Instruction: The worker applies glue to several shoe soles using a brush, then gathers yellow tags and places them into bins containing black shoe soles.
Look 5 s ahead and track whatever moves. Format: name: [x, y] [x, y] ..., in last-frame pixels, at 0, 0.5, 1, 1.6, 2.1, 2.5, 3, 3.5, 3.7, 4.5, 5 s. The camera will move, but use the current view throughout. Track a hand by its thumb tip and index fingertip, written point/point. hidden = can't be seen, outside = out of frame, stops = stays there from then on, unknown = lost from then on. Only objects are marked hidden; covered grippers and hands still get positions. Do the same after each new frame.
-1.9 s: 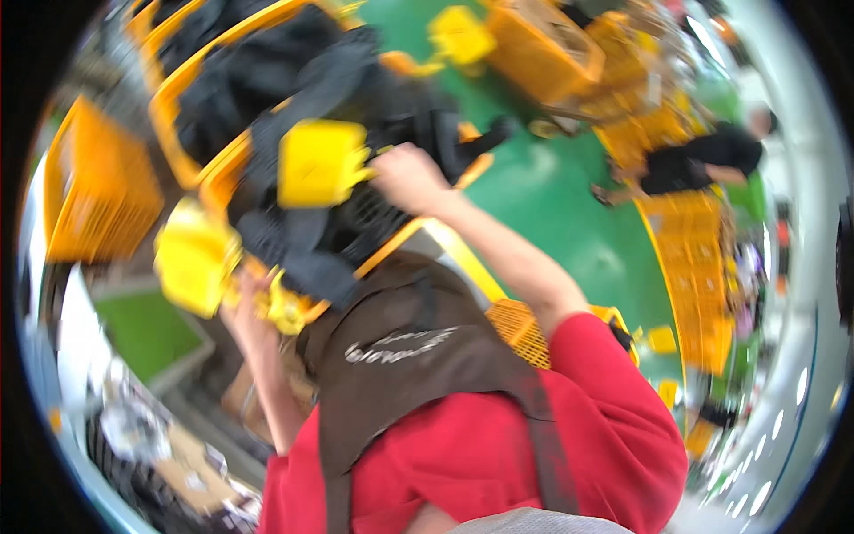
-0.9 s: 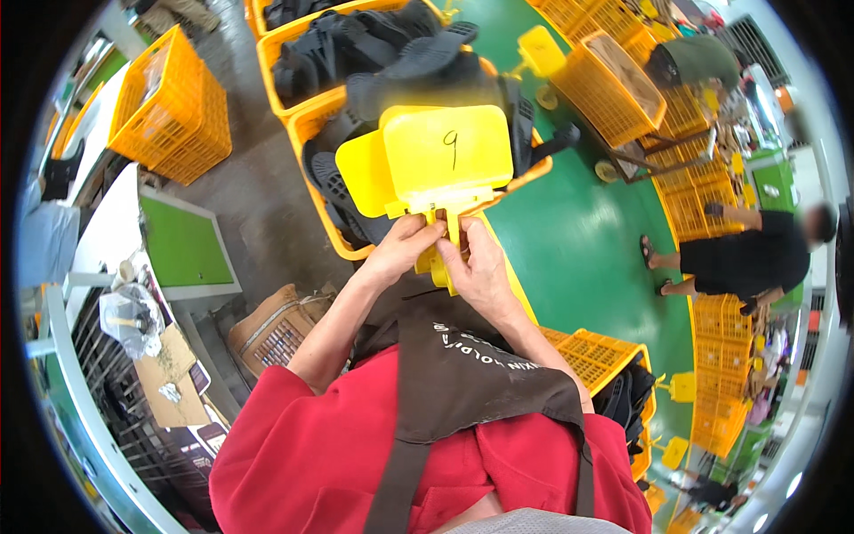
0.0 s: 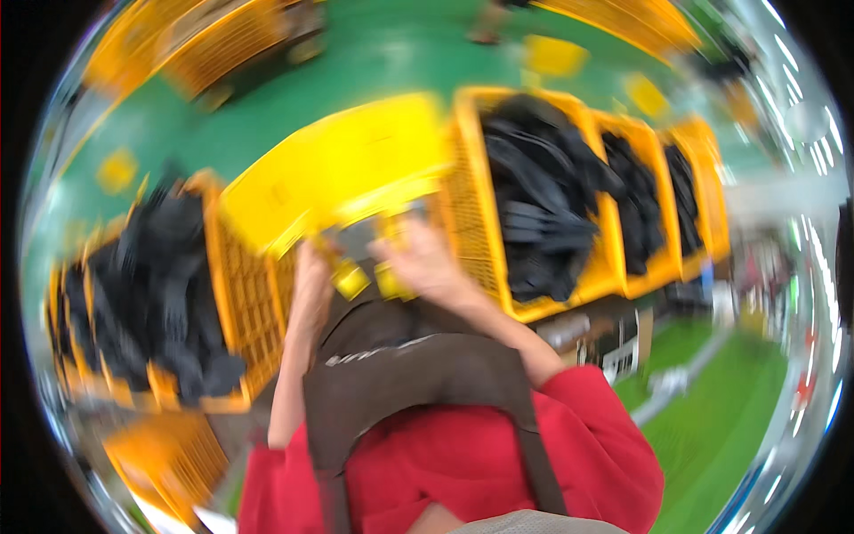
bunch of yellow clip tags marked 9: [344, 174] [381, 117] [415, 68] [562, 218] [604, 296] [591, 292] [506, 138] [486, 194] [490, 208] [372, 296] [330, 314]
black shoe sole: hidden hidden hidden hidden hidden hidden hidden [658, 243] [665, 248] [530, 210] [425, 286]
left hand: [328, 242]/[326, 225] [399, 158]/[403, 155] [420, 108]/[426, 111] [541, 263]/[537, 239] [581, 329]/[585, 309] [571, 333]/[572, 323] [509, 182]/[503, 180] [493, 227]/[482, 222] [500, 237]/[492, 235] [404, 297]/[408, 294] [355, 303]/[370, 295]
right hand: [378, 247]/[377, 230] [383, 192]/[383, 173] [398, 142]/[404, 115] [558, 284]/[570, 270] [587, 338]/[597, 323] [571, 327]/[583, 314] [631, 269]/[627, 265] [643, 243]/[656, 240] [658, 232]/[664, 229] [571, 215]/[510, 222] [471, 316]/[456, 250]

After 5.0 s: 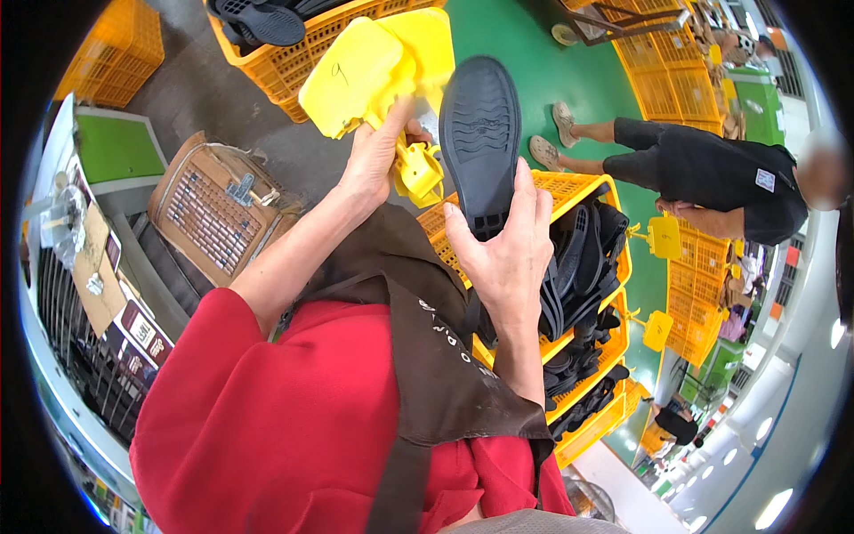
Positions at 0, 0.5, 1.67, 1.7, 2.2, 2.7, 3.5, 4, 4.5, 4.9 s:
bunch of yellow clip tags marked 9: [376, 80] [339, 51] [274, 94] [272, 94] [253, 111] [286, 70] [381, 152] [337, 220] [270, 177] [407, 95]
black shoe sole: [479, 144] [418, 138] [336, 177] [335, 178] [321, 174] [439, 170] hidden hidden hidden hidden
left hand: [404, 98]/[409, 117] [373, 79]/[379, 67] [287, 111]/[304, 102] [287, 112]/[302, 103] [268, 121]/[281, 112] [291, 102]/[301, 108] [382, 188]/[381, 194] [381, 259]/[383, 236] [307, 223]/[320, 206] [389, 160]/[387, 139]
right hand: [459, 213]/[525, 163] [418, 218]/[482, 139] [353, 252]/[389, 171] [352, 252]/[387, 171] [348, 247]/[366, 164] [421, 235]/[475, 193] [568, 358]/[576, 359] [400, 296]/[395, 258] [312, 249]/[307, 230] [377, 160]/[390, 148]

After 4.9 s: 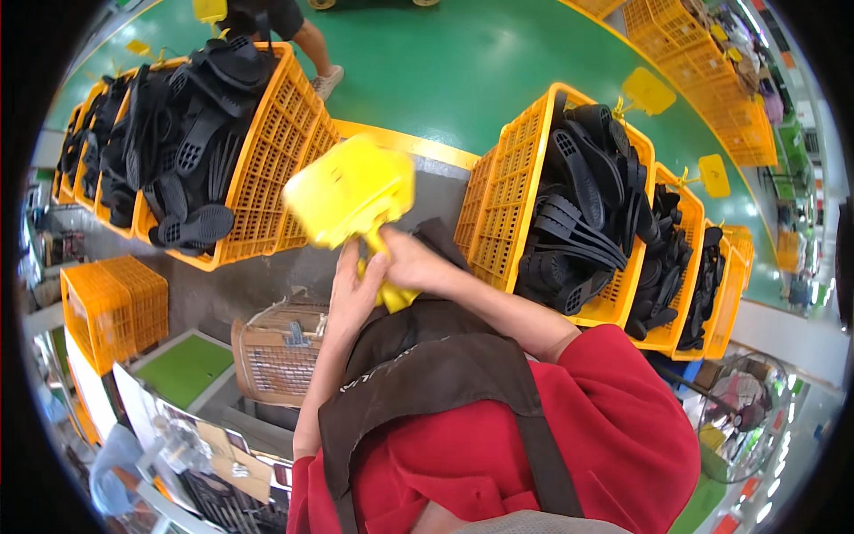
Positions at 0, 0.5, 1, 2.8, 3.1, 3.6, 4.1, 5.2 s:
bunch of yellow clip tags marked 9: [351, 195] [452, 48] [568, 10] [716, 250] [716, 250] [719, 278] [755, 273] [699, 299]
left hand: [380, 257]/[368, 237] [435, 103]/[424, 92] [523, 10]/[525, 17] [529, 62]/[522, 61] [550, 74]/[545, 74] [617, 94]/[612, 95] [674, 132]/[669, 131] [725, 210]/[721, 209]
right hand: [374, 259]/[377, 238] [442, 93]/[452, 88] [551, 33]/[558, 32] [690, 238]/[691, 248] [692, 230]/[693, 247] [698, 244]/[700, 266] [746, 247]/[749, 261] [700, 286]/[695, 290]

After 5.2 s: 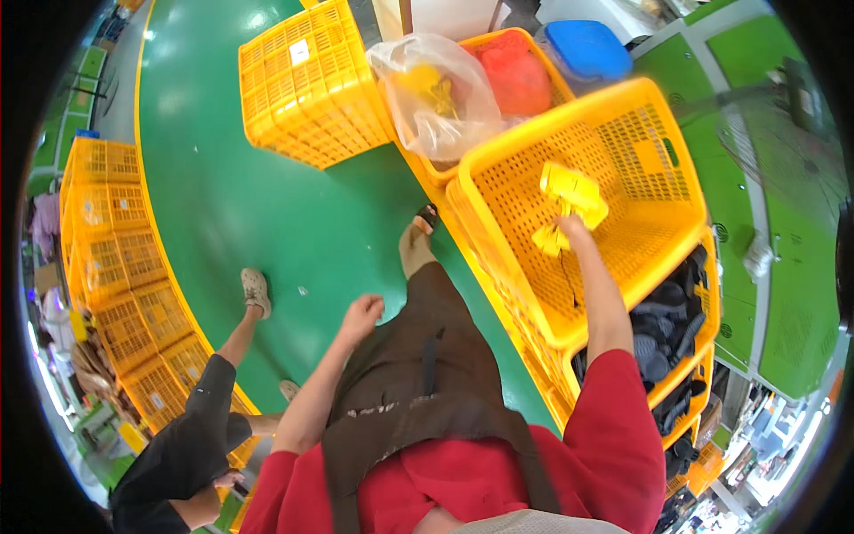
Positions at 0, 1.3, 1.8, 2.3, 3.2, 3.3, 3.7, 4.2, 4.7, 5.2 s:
yellow clip tags with scribbled numbers: [424, 85] [424, 85] [433, 100] [425, 73] [450, 60] [456, 52] [457, 47] [440, 52] [434, 34] [406, 25]
large translucent plastic bag: [432, 96] [427, 128] [445, 129] [420, 69] [437, 79] [441, 75] [439, 61] [436, 62] [426, 21] [426, 21]
right hand: [552, 217]/[559, 216] [429, 140]/[432, 143] [435, 134]/[438, 135] [435, 106]/[441, 106] [461, 97]/[459, 99] [462, 83]/[462, 84] [451, 72]/[452, 72] [455, 88]/[452, 90] [447, 115]/[448, 120] [417, 121]/[427, 106]

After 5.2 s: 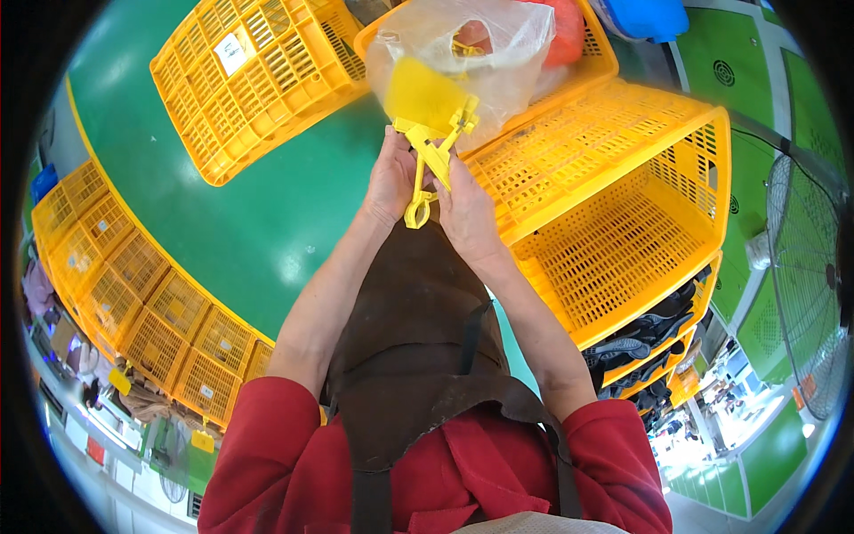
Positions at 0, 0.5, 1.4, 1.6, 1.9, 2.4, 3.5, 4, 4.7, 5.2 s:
yellow clip tags with scribbled numbers: [427, 104] [359, 141] [429, 187] [361, 189] [348, 149] [357, 173] hidden hidden [352, 160] [373, 127]
large translucent plastic bag: [464, 64] [454, 53] [449, 33] [448, 47] [468, 42] [400, 112] [424, 258] [455, 238] [388, 118] [395, 90]
red plastic bag: [558, 29] [558, 29] [558, 29] [558, 29] [558, 29] [558, 29] [551, 25] [556, 5] [489, 30] [514, 104]
crumpled whitish plastic bag: [530, 75] [530, 75] [530, 75] [530, 75] [530, 75] [530, 75] [527, 72] [565, 68] [508, 115] [525, 91]
left hand: [390, 125]/[428, 120] [395, 176]/[396, 174] [408, 224]/[410, 212] [356, 234]/[353, 230] [337, 164]/[348, 178] [318, 173]/[348, 186] [294, 364]/[312, 359] [334, 341]/[348, 335] [388, 172]/[394, 173] [398, 143]/[400, 143]
right hand: [440, 180]/[451, 152] [461, 123]/[457, 121] [452, 80]/[449, 76] [487, 103]/[494, 95] [452, 76]/[458, 68] [336, 233]/[340, 233] [545, 49]/[541, 42] [587, 63]/[582, 53] [501, 63]/[504, 55] [546, 131]/[545, 128]

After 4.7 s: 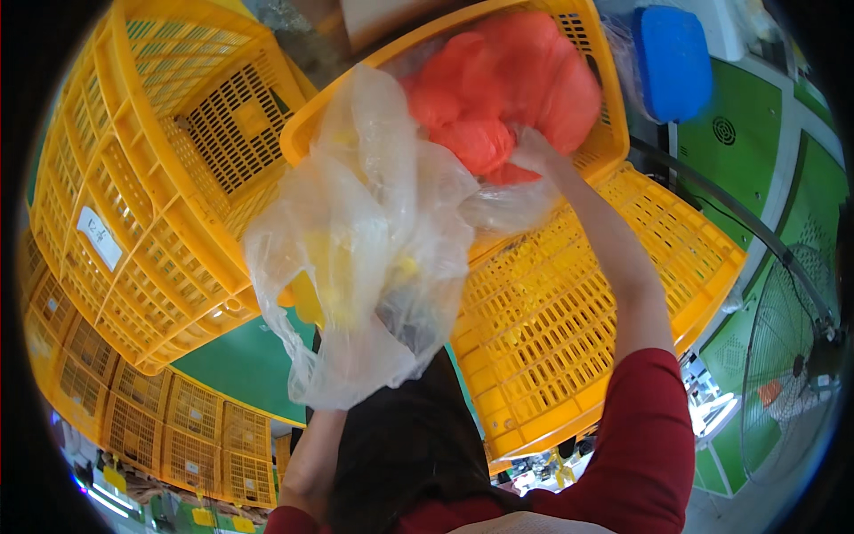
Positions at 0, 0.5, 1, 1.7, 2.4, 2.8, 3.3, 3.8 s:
yellow clip tags with scribbled numbers: [320, 283] [343, 249] [411, 131] [357, 154] [600, 400] [556, 322] stops
large translucent plastic bag: [363, 243] [371, 223] [454, 163] stops
red plastic bag: [504, 93] [528, 220] [571, 113] stops
crumpled whitish plastic bag: [510, 203] [531, 181] stops
yellow plastic crate: [607, 334] [607, 334] [607, 334] [607, 334] [607, 334] [607, 334] [582, 352] [606, 357]
left hand: [367, 306]/[372, 295] [379, 285]/[380, 271] [464, 190]/[449, 162] [388, 173]/[382, 184] [596, 453]/[590, 451] [556, 368]/[547, 355] [569, 370]/[565, 349] [505, 411]/[506, 386]
right hand: [515, 148]/[518, 129] [563, 263]/[561, 252] [559, 182]/[578, 158] [525, 468]/[518, 455] [588, 406]/[580, 392] [552, 432]/[564, 427] [581, 429]/[597, 430] [516, 437]/[531, 429]

